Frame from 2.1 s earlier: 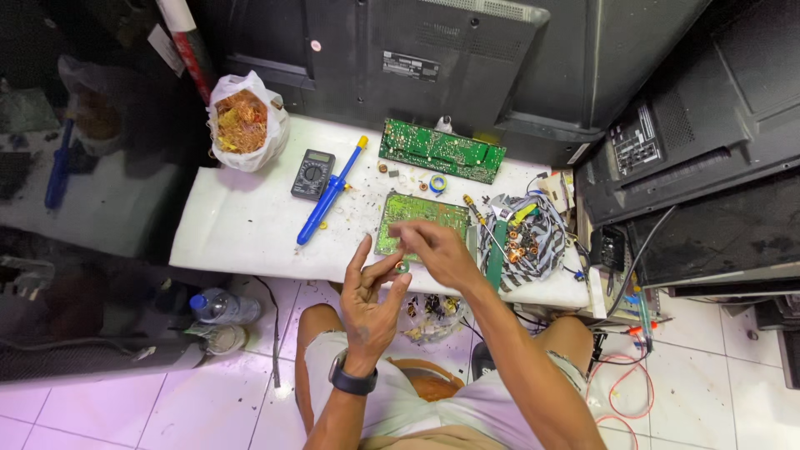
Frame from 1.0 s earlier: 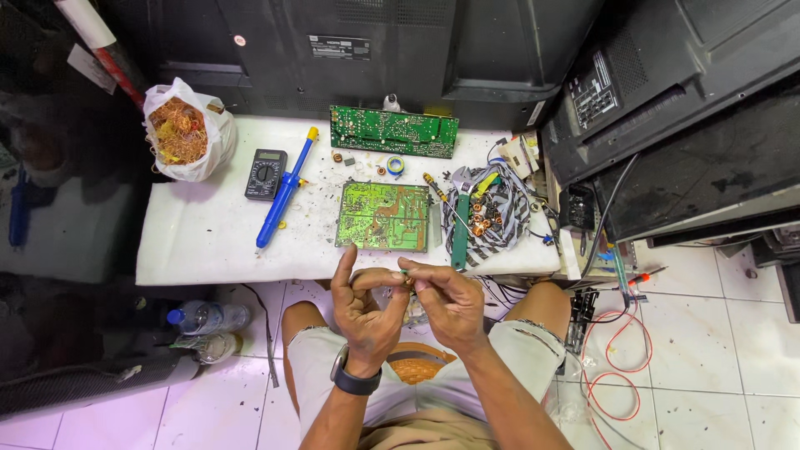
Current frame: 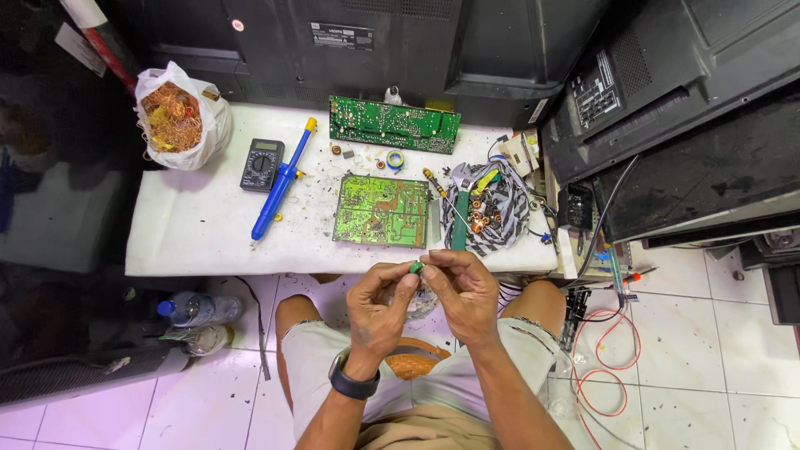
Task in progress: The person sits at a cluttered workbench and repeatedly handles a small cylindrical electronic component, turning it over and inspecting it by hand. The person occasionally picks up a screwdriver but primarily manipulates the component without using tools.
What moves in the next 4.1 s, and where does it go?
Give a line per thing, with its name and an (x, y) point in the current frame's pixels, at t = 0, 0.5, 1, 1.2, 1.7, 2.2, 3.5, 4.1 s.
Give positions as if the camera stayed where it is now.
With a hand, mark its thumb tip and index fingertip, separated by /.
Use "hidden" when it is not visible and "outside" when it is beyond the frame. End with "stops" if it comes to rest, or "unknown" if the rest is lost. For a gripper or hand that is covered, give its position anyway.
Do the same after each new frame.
small green ring coil with copper wire: (416, 267) (410, 269) (407, 272) (409, 272) (410, 278) (414, 281) (402, 280) (403, 279)
left hand: (415, 277)/(415, 264) (408, 276)/(412, 267) (408, 278)/(418, 278) (408, 278)/(420, 279) (408, 277)/(418, 292) (420, 285)/(427, 291) (397, 283)/(402, 276) (405, 291)/(387, 267)
right hand: (426, 272)/(433, 255) (421, 273)/(422, 259) (417, 277)/(415, 264) (420, 277)/(416, 260) (407, 288)/(406, 267) (422, 284)/(411, 275) (408, 287)/(411, 277) (416, 284)/(410, 267)

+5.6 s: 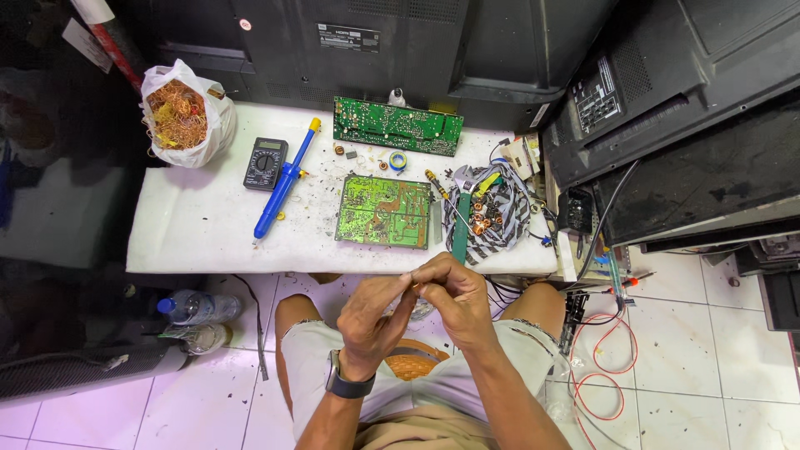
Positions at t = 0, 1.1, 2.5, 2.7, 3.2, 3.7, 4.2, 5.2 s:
small green ring coil with copper wire: (414, 286) (413, 291) (412, 266) (415, 268) (412, 266) (410, 270) (417, 277) (413, 271)
flat silver cutter blade: (436, 222) (436, 222) (434, 217) (433, 218) (454, 235) hidden hidden (434, 268)
left hand: (413, 287)/(408, 276) (415, 290)/(413, 297) (416, 274)/(405, 255) (416, 275)/(412, 256) (404, 266)/(408, 246) (408, 280)/(389, 256) (414, 285)/(405, 260) (405, 271)/(414, 260)
right hand: (417, 287)/(416, 279) (422, 298)/(416, 291) (432, 230)/(438, 218) (435, 231)/(440, 220) (452, 247)/(448, 241) (413, 280)/(415, 264) (426, 283)/(418, 264) (453, 277)/(433, 255)

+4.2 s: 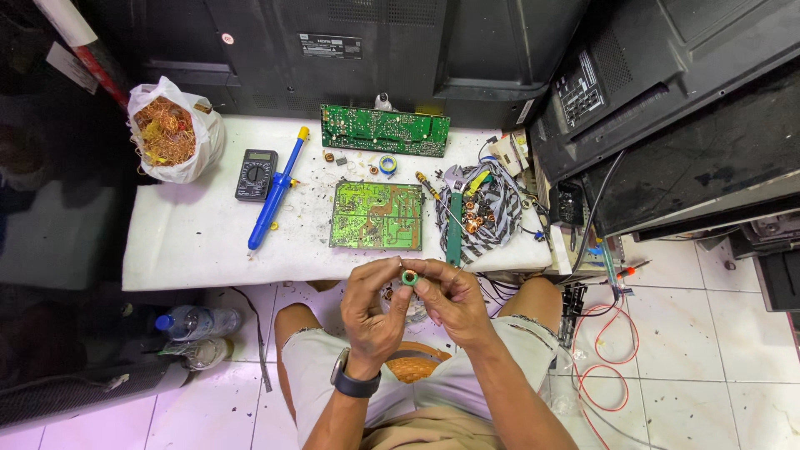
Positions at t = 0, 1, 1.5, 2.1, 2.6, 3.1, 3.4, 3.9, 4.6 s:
flat silver cutter blade: hidden (426, 268) (422, 277) (419, 283) (416, 283) (417, 283) (414, 282) (419, 281) hidden
left hand: (405, 285)/(395, 262) (398, 273)/(406, 261) (393, 271)/(400, 260) (398, 278)/(406, 267) stops
right hand: (419, 283)/(410, 264) (443, 276)/(423, 255) (428, 290)/(415, 294) (425, 288)/(411, 298) (423, 288)/(412, 297) (427, 288)/(419, 294) (425, 290)/(422, 297) (411, 292)/(419, 275) (421, 271)/(416, 275)

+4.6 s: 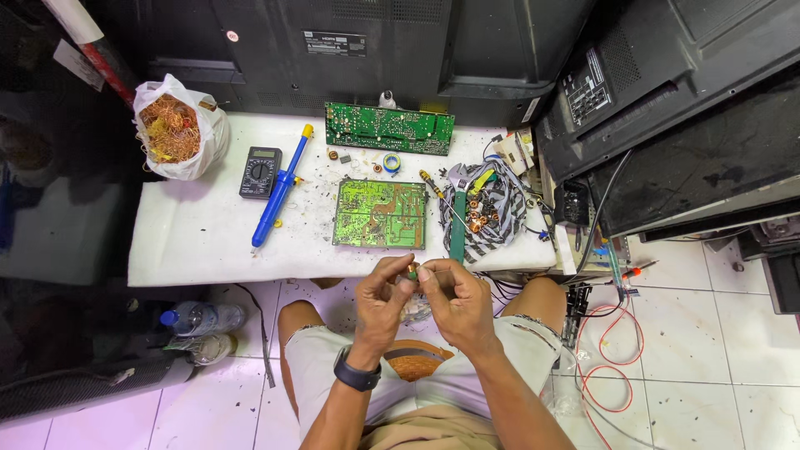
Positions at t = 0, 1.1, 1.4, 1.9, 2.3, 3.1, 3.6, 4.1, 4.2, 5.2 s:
small green ring coil with copper wire: (412, 273) (385, 265) (387, 265) (395, 270) (404, 269) (409, 278) (409, 276) (412, 282) stops
left hand: (406, 276)/(406, 255) (376, 269)/(393, 254) (378, 265)/(392, 250) (391, 272)/(398, 254) (406, 278)/(400, 257) (417, 287)/(400, 268) (411, 284)/(403, 263) (417, 289)/(409, 271) stops
right hand: (424, 271)/(419, 274) (427, 206)/(459, 190) (393, 277)/(391, 265) (407, 272)/(407, 270) (415, 270)/(412, 271) (413, 281)/(412, 280) (421, 275)/(416, 266) (425, 275)/(421, 277) (426, 273)/(422, 274) (427, 286)/(426, 278)

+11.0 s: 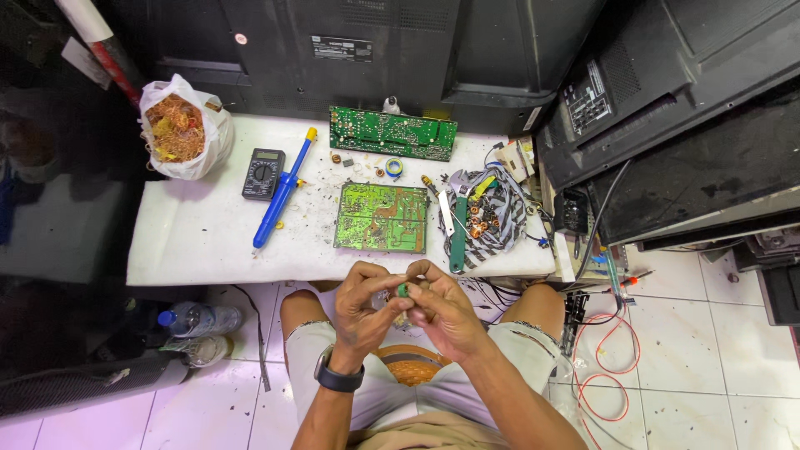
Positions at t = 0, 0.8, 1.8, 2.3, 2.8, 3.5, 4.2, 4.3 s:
small green ring coil with copper wire: (404, 290) (391, 268) stops
flat silver cutter blade: (446, 214) (443, 204) (398, 256) (399, 259) (401, 264) (436, 212) (450, 211) (450, 211)
left hand: (407, 298)/(399, 277) (383, 273)/(387, 256) (388, 270)/(383, 252) (394, 272)/(385, 253) (387, 270)/(384, 253) stops
right hand: (412, 288)/(409, 275) (443, 218)/(446, 208) (414, 266)/(400, 255) (413, 275)/(399, 261) (408, 268)/(397, 249) (443, 226)/(439, 208) (397, 261)/(395, 253) (400, 257)/(398, 254)

